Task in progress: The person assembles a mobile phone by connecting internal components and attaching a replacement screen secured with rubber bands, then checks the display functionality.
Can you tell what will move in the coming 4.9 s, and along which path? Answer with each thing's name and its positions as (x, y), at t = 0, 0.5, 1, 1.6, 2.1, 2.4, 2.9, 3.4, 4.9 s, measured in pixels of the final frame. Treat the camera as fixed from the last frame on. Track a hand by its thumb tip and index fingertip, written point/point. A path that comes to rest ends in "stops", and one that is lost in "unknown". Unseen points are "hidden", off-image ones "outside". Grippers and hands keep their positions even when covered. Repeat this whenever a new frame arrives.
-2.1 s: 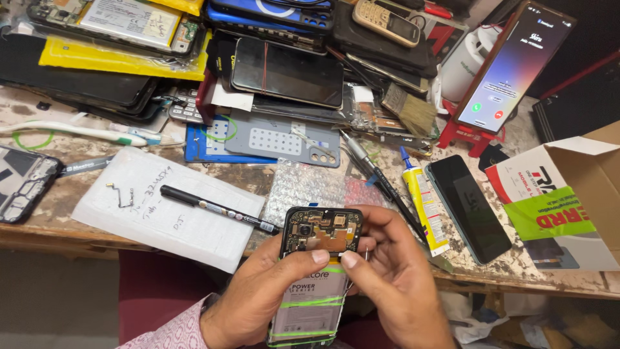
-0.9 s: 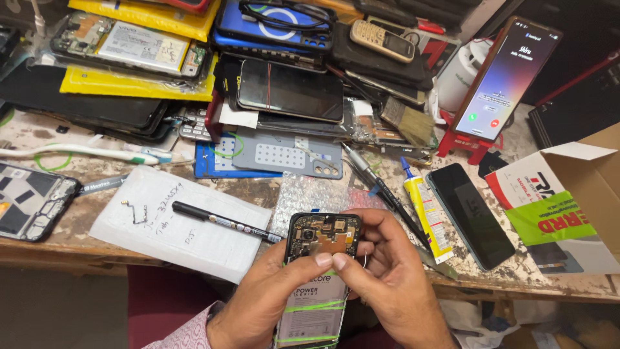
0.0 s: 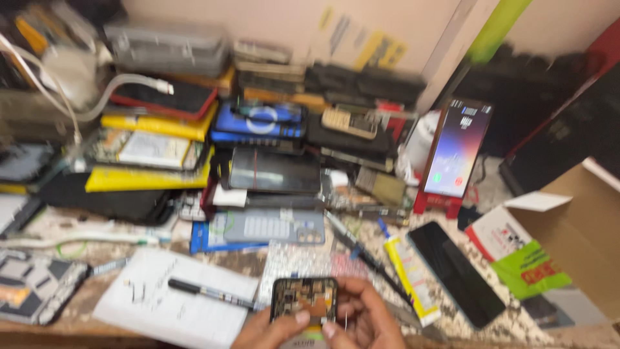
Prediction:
opened smartphone with green rubber bands: (302, 332) (304, 303) (306, 280) (309, 343) (307, 345) (309, 343) (302, 346) (250, 328) (325, 285)
black marker pen: (213, 294) (213, 294) (213, 294) (213, 294) (213, 294) (213, 294) (213, 294) (213, 294) (209, 273)

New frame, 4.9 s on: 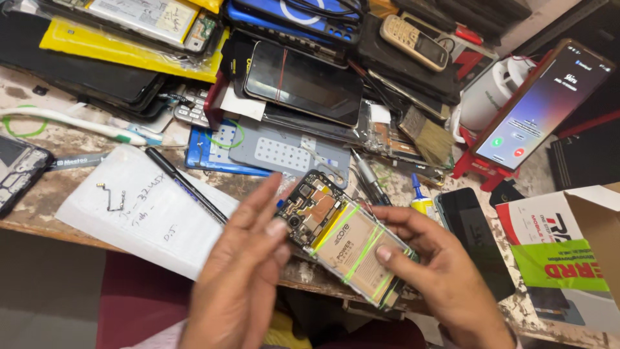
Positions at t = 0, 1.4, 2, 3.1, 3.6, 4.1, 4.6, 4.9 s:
opened smartphone with green rubber bands: (347, 239) (308, 216) (311, 217) (307, 214) stops
left hand: (277, 224)/(276, 180) (291, 275)/(285, 212) (294, 274)/(287, 215) (295, 275)/(288, 215) (294, 274)/(287, 216) (292, 274)/(284, 214) (293, 271)/(286, 214) (292, 277)/(285, 217)
right hand: (377, 253)/(371, 217) (333, 229)/(313, 199) (335, 225)/(317, 199) (331, 229)/(311, 199) (331, 235)/(310, 201) (339, 231)/(312, 203) stops

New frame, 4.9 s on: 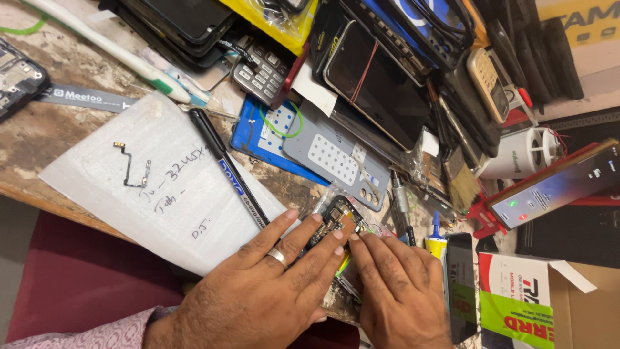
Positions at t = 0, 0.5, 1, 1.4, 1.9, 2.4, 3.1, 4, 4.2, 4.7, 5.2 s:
opened smartphone with green rubber bands: (347, 247) (349, 250) (347, 246) (357, 256) (356, 259) (355, 256) (348, 248) (349, 255) stops
left hand: (319, 317)/(331, 248) (320, 319)/(332, 247) (321, 294)/(328, 251) (320, 314)/(332, 247) (319, 304)/(328, 250) (321, 292)/(326, 246) (320, 294)/(328, 248) (316, 322)/(331, 250) (320, 327)/(333, 253) (317, 319)/(331, 249) (316, 321)/(328, 252)
right hand: (371, 271)/(356, 235) (370, 270)/(359, 235) (366, 270)/(355, 235) (376, 261)/(369, 234) (372, 252)/(364, 236) (374, 253)/(364, 233) (366, 267)/(358, 235) (368, 277)/(359, 243) (369, 278)/(360, 240) (371, 271)/(360, 239) (372, 266)/(358, 239)

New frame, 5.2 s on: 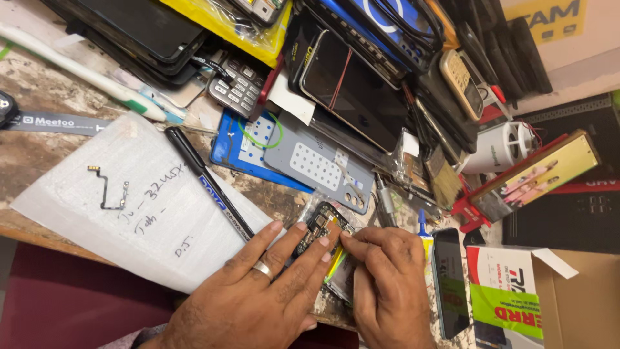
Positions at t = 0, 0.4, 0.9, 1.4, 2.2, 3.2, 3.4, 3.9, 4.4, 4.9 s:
opened smartphone with green rubber bands: (339, 255) (356, 269) (372, 280) (382, 289) (382, 289) (368, 276) (368, 280) (380, 286) (393, 294) (402, 292)
left hand: (313, 322)/(318, 254) (315, 334)/(327, 258) (331, 328)/(346, 250) (291, 276)/(308, 221) outside outside outside outside (347, 308)/(390, 273) (341, 311)/(398, 269)
right hand: (363, 263)/(347, 238) (398, 273)/(396, 254) (438, 310)/(448, 289) (453, 324)/(470, 308) (409, 327)/(431, 281) (349, 309)/(363, 249) (350, 310)/(363, 253) (358, 319)/(385, 257) (368, 320)/(401, 252) (398, 325)/(406, 268)

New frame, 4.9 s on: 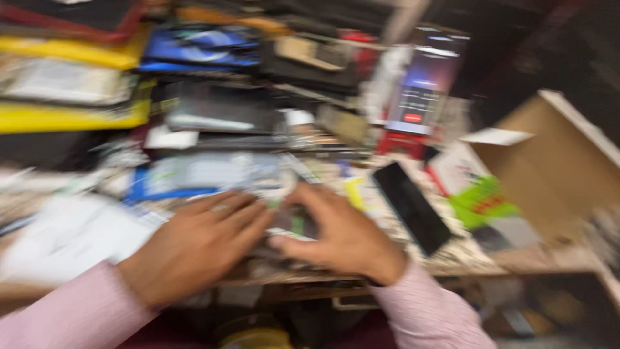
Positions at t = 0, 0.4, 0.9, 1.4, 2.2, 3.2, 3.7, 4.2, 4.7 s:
opened smartphone with green rubber bands: (283, 223) (250, 225) (264, 215) (340, 214) (354, 235) (344, 236) (342, 239) (331, 242) (328, 236)
white charging cable: hidden outside outside outside outside (580, 297) (550, 304) (527, 305) (510, 274)
left hand: (247, 257)/(269, 208) (261, 239)/(261, 195) (289, 225)/(289, 196) (305, 215)/(313, 196) (315, 232)/(323, 213) (299, 231)/(311, 214) (300, 235)/(308, 217) (293, 236)/(302, 218) (305, 230)/(306, 210)
right hand: (280, 245)/(286, 206) (369, 288)/(391, 239) (566, 306)/(587, 315) outside (464, 268)/(488, 261) (439, 259)/(462, 254) (422, 262)/(446, 263) (410, 259)/(432, 261) (409, 245)/(413, 229)

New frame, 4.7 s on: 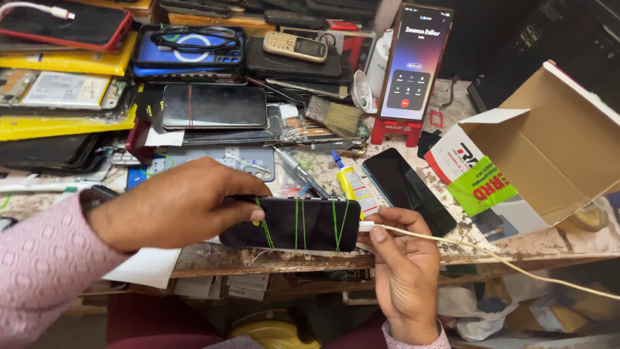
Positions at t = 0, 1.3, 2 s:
opened smartphone with green rubber bands: (289, 224) (267, 217) (268, 218)
white charging cable: (484, 252) (439, 244) (439, 244)
left hand: (262, 219)/(267, 200) (253, 203)/(254, 193) (254, 206)/(258, 188)
right hand: (379, 230)/(385, 213) (365, 281)/(366, 255) (375, 278)/(373, 252)

